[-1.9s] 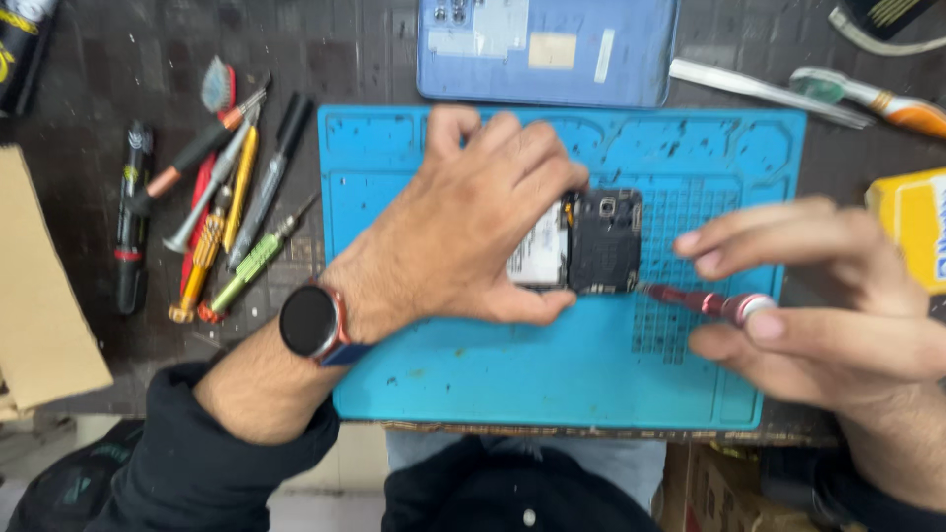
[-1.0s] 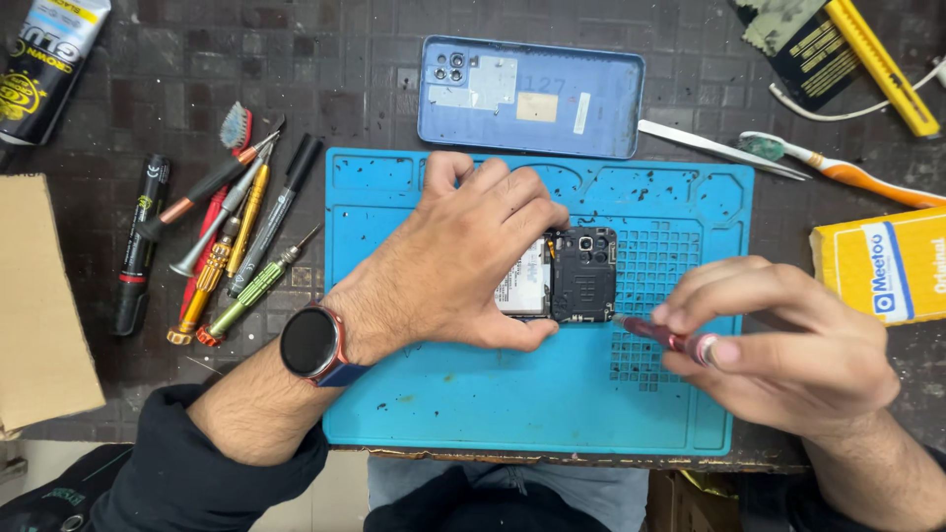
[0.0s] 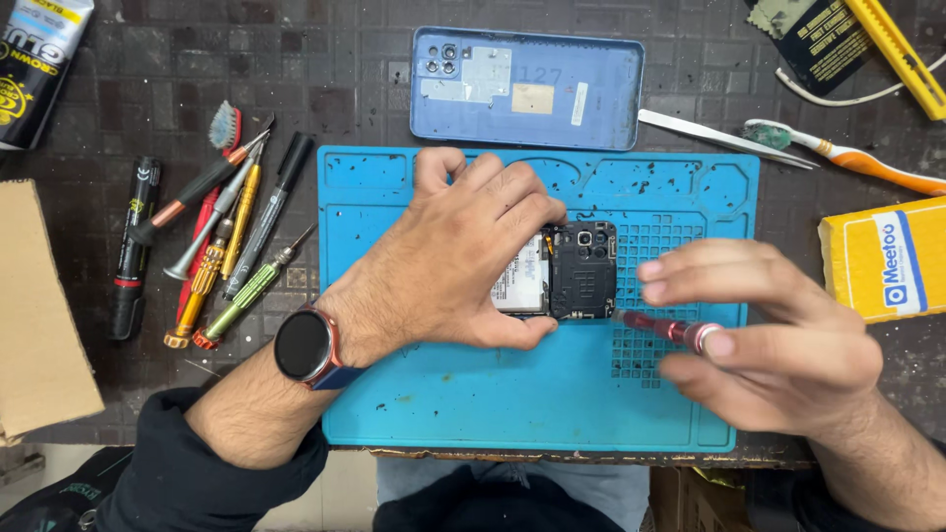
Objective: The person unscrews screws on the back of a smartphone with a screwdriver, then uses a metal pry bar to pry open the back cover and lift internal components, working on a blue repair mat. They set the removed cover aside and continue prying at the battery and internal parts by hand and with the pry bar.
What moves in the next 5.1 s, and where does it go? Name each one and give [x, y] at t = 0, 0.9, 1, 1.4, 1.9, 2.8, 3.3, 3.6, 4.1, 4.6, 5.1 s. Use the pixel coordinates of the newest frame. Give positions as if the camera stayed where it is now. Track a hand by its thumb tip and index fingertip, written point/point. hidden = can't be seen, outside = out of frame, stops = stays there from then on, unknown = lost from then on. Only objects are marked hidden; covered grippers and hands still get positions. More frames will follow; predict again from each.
red precision screwdriver: [673, 330] [741, 246] [677, 249] [655, 264] [664, 262] [681, 258] [718, 156] [678, 80] [663, 81] [622, 228] [611, 246]
opened smartphone body: [550, 270] [549, 272] [549, 272] [557, 281] [557, 282] [558, 283] [559, 288] [558, 288] [559, 289] [558, 287] [559, 281]
black plastic motherboard cover: [582, 270] [582, 270] [582, 270] [591, 279] [593, 281] [608, 278] [642, 151] [594, 88] [587, 96] [595, 85] [595, 85]
left hand: [544, 332]/[551, 217] [547, 331]/[550, 219] [548, 333]/[554, 219] [552, 335]/[564, 229] [552, 334]/[566, 234] [552, 338]/[565, 231] [550, 342]/[568, 240] [548, 345]/[567, 244] [547, 347]/[568, 245] [552, 346]/[564, 228] [552, 341]/[565, 219]
right hand: [671, 343]/[705, 322] [673, 307]/[708, 197] [625, 338]/[654, 205] [602, 335]/[618, 228] [609, 334]/[624, 228] [619, 327]/[645, 220] [634, 201]/[696, 116] [604, 143]/[681, 111] [585, 154]/[667, 110] [598, 288]/[622, 234] [596, 276]/[622, 243]

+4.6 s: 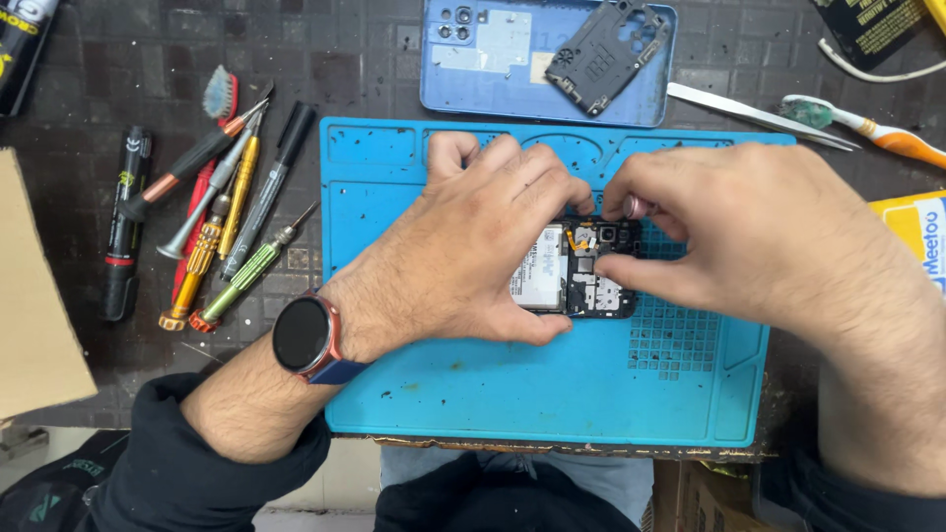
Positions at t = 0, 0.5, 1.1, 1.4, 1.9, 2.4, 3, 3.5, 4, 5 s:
red precision screwdriver: [637, 207] [624, 227] [612, 240] [609, 237] [636, 206] [685, 119] [682, 209] [659, 228] [675, 186] [639, 237]
opened smartphone body: [566, 269] [567, 262] [569, 261] [570, 259] [573, 253] [573, 253] stops
square main camera module: [608, 233] hidden hidden hidden hidden [654, 116] [643, 91] stops
left hand: [558, 331]/[575, 206] [558, 327]/[576, 196] [561, 323]/[577, 195] [565, 320]/[580, 188] [565, 318]/[581, 190] stops
right hand: [608, 271]/[636, 214] [607, 258]/[636, 224] [612, 247]/[649, 228] [614, 246]/[651, 225] [625, 223]/[643, 200] [658, 126]/[678, 108] [651, 236]/[638, 192] [641, 258]/[635, 226] [650, 210]/[653, 181] [623, 267]/[636, 241]

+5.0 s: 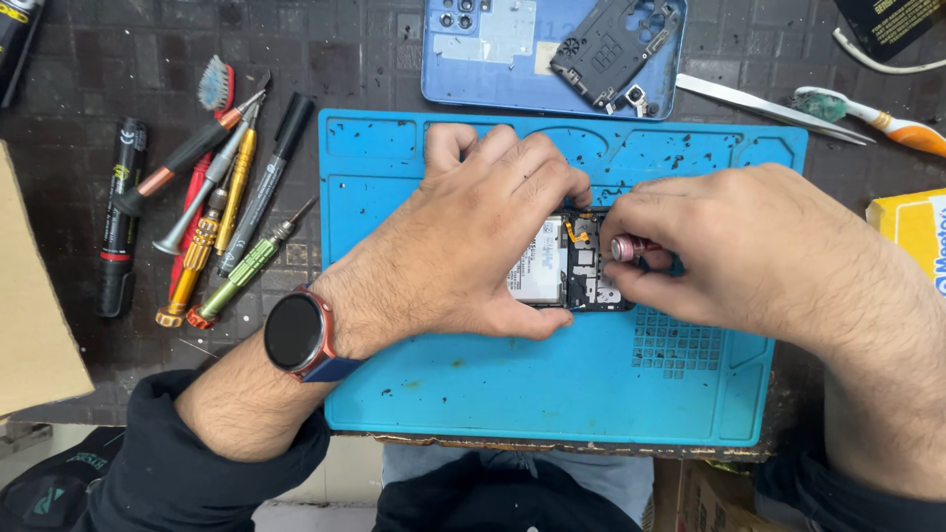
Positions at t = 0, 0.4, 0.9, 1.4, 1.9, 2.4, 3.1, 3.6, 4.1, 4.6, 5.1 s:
red precision screwdriver: [631, 248] [622, 255] [619, 253] [626, 257] [689, 234] [639, 249] [759, 99] outside [889, 40] stops
long metal tweezers: [772, 108] [772, 108] [772, 108] [772, 108] [772, 108] [772, 108] [772, 108] [772, 108] [772, 108] [796, 110] [812, 122]
right hand: [615, 279]/[628, 253] [622, 261]/[657, 243] [622, 264]/[655, 244] [622, 268]/[655, 255] [648, 255]/[671, 234] [625, 267]/[661, 254] [679, 98]/[692, 91] [880, 57]/[873, 34] [809, 121]/[831, 69] [801, 115]/[817, 92] [730, 195]/[733, 155]

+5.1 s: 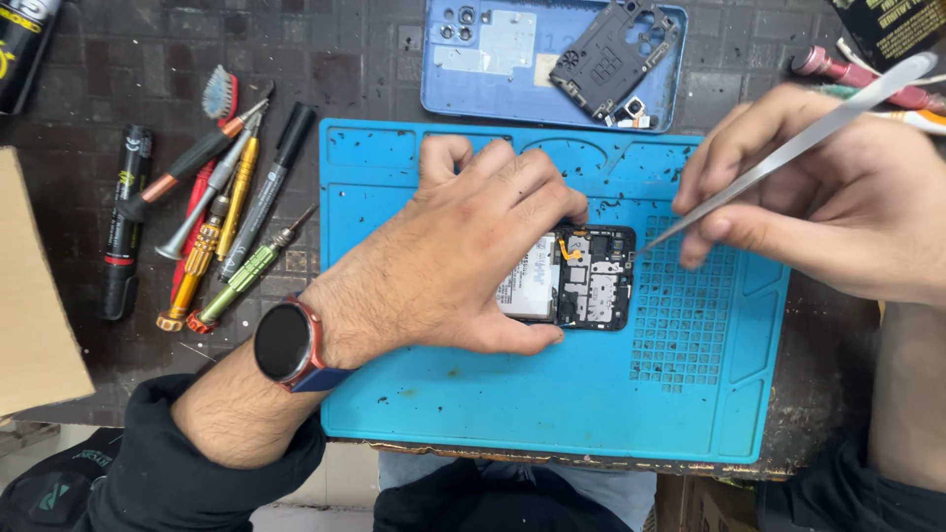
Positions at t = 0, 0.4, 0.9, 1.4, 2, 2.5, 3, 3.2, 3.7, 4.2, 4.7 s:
opened smartphone body: [562, 276] [563, 272] [562, 269] [564, 267] [565, 265] [567, 264] [567, 262] [567, 261] [568, 260] [560, 265] [564, 256]
long metal tweezers: [791, 149] [720, 142] [717, 133] [740, 156] [769, 96] [791, 50] [765, 97] [734, 118] [726, 133] [725, 151] [732, 134]
left hand: [551, 341]/[568, 217] [552, 334]/[569, 213] [551, 332]/[571, 210] [555, 331]/[576, 205] [556, 327]/[576, 205] [558, 326]/[576, 203] [557, 326]/[572, 207] [557, 326]/[569, 205] [553, 333]/[569, 204] [561, 318]/[554, 204] [568, 318]/[557, 189]
right hand: [717, 217]/[720, 176] [692, 214]/[691, 162] [687, 201]/[699, 154] [691, 213]/[710, 176] [699, 134]/[745, 102] [740, 66]/[803, 48] [692, 143]/[755, 81] [660, 180]/[715, 121] [651, 194]/[706, 142] [657, 198]/[714, 159] [670, 176]/[726, 138]

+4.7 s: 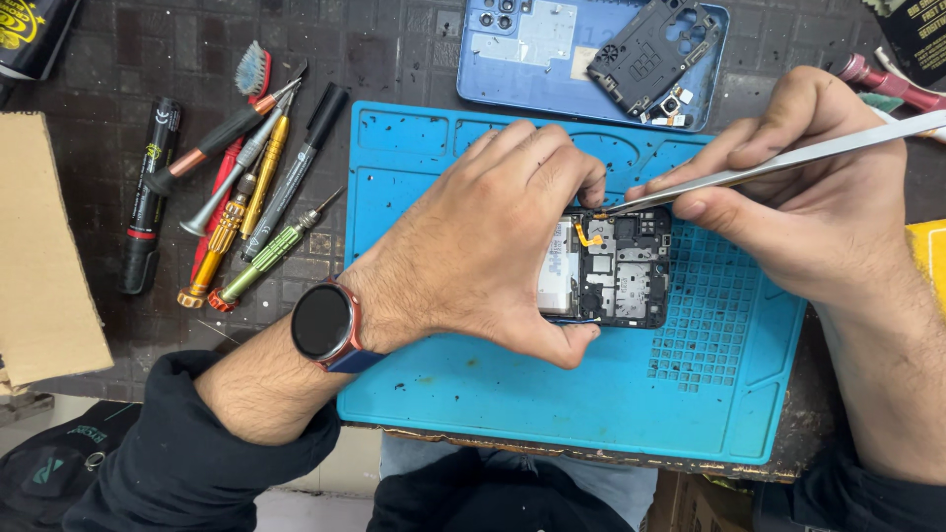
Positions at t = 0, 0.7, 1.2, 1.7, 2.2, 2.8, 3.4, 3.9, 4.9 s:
long metal tweezers: [779, 163] [779, 166] [775, 172] [771, 202] [769, 195] [764, 175] [758, 169] [760, 184] [756, 177]
left hand: [583, 330]/[580, 201] [588, 328]/[580, 192] [586, 327]/[578, 194] [585, 326]/[577, 187] [583, 326]/[579, 185] [586, 316]/[579, 181] [611, 230]/[585, 180] [602, 219]/[577, 187] [583, 202]/[570, 187]
right hand: [693, 193]/[753, 158] [687, 184]/[757, 153] [678, 192]/[747, 158] [667, 219]/[709, 192] [674, 207]/[719, 189] [683, 181]/[735, 172] [681, 177]/[728, 174] [678, 194]/[725, 186] [675, 184]/[723, 176]

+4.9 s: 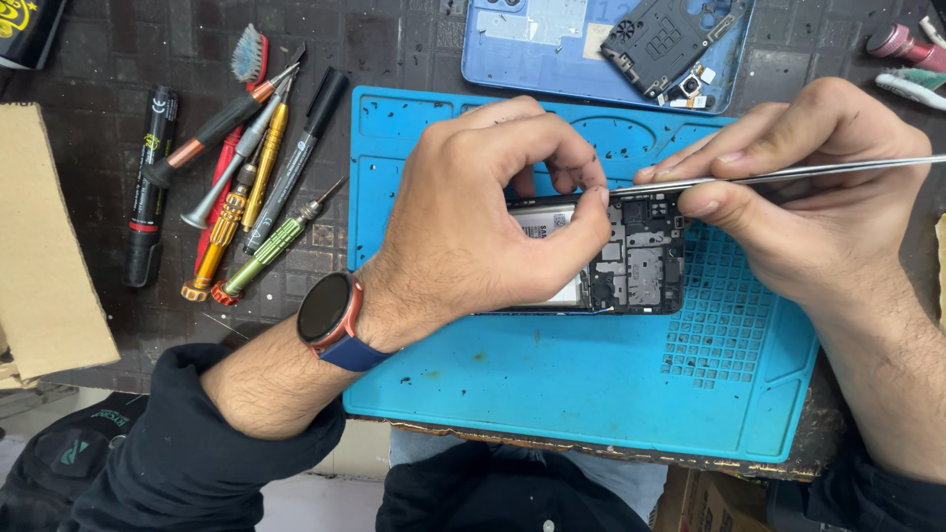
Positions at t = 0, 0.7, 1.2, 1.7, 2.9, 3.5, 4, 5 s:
opened smartphone body: [585, 257] [575, 255] [569, 257] [571, 254] [563, 247] [583, 273] [602, 296] [601, 297]
long metal tweezers: [786, 174] [782, 148] [765, 205] [750, 217] [791, 107] [833, 133] [863, 203] [834, 242]
left hand: [596, 201]/[583, 185] [584, 203]/[570, 192] [581, 198]/[571, 184] [579, 196]/[575, 179] [578, 239]/[555, 181] [562, 310]/[553, 228] [572, 319]/[577, 267] [574, 329]/[571, 266]
right hand: [696, 181]/[749, 173] [682, 180]/[734, 148] [658, 210]/[725, 194] [650, 215]/[713, 207] [722, 140]/[771, 107] [761, 163]/[813, 112] [768, 242]/[833, 184] [748, 266]/[811, 227]

